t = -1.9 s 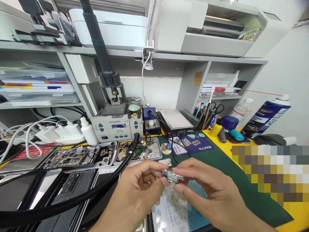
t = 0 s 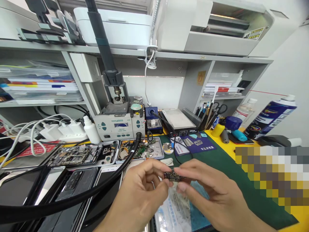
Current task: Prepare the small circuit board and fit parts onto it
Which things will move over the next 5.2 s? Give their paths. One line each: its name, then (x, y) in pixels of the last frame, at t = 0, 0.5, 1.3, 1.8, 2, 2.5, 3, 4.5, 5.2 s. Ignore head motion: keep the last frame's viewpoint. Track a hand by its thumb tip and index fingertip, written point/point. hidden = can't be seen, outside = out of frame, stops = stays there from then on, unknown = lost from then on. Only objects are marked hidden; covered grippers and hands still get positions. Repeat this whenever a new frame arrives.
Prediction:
small dark circuit board: (174, 177) (174, 175) (173, 177) (172, 186) (171, 188) (172, 188) (171, 184) stops
left hand: (176, 181)/(172, 174) (179, 182)/(173, 176) (171, 185)/(171, 176) (163, 180)/(166, 189) (164, 181)/(165, 189) (163, 182)/(164, 187) (163, 178)/(162, 184) (166, 181)/(164, 189) (169, 181)/(167, 187)
right hand: (183, 187)/(175, 173) (183, 184)/(174, 170) (179, 182)/(171, 172) (179, 190)/(169, 179) (179, 193)/(168, 181) (178, 193)/(166, 182) (176, 187)/(169, 174) (175, 182)/(181, 185) (176, 179)/(180, 184)

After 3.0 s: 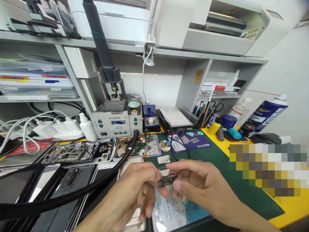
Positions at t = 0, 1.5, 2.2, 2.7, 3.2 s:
left hand: (160, 174)/(159, 180) (162, 177)/(160, 184) (165, 176)/(163, 182) stops
right hand: (172, 183)/(165, 170) (171, 177)/(177, 180) stops

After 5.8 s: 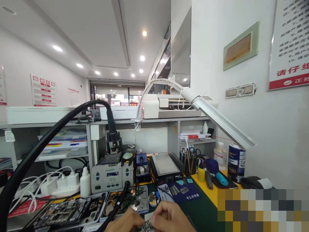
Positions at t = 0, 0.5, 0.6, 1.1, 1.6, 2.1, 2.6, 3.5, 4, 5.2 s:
small dark circuit board: (148, 227) (148, 219) (148, 222) (147, 220) (146, 217) (147, 229) (150, 229) stops
right hand: (147, 216)/(154, 220) (154, 230)/(149, 218) (153, 229)/(149, 219) (153, 225)/(149, 218) (151, 224)/(148, 218) outside/(151, 226) stops

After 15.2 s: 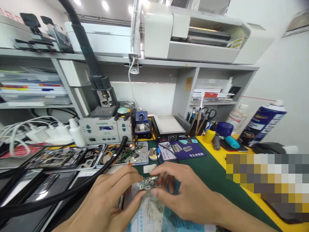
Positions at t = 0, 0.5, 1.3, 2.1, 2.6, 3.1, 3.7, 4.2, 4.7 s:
right hand: (154, 192)/(150, 178) (154, 189)/(149, 177) (153, 189)/(149, 178) (152, 187)/(155, 189) (155, 186)/(159, 190) (156, 188)/(160, 188) (153, 186)/(157, 188) (150, 190)/(157, 189) (150, 187)/(158, 191)

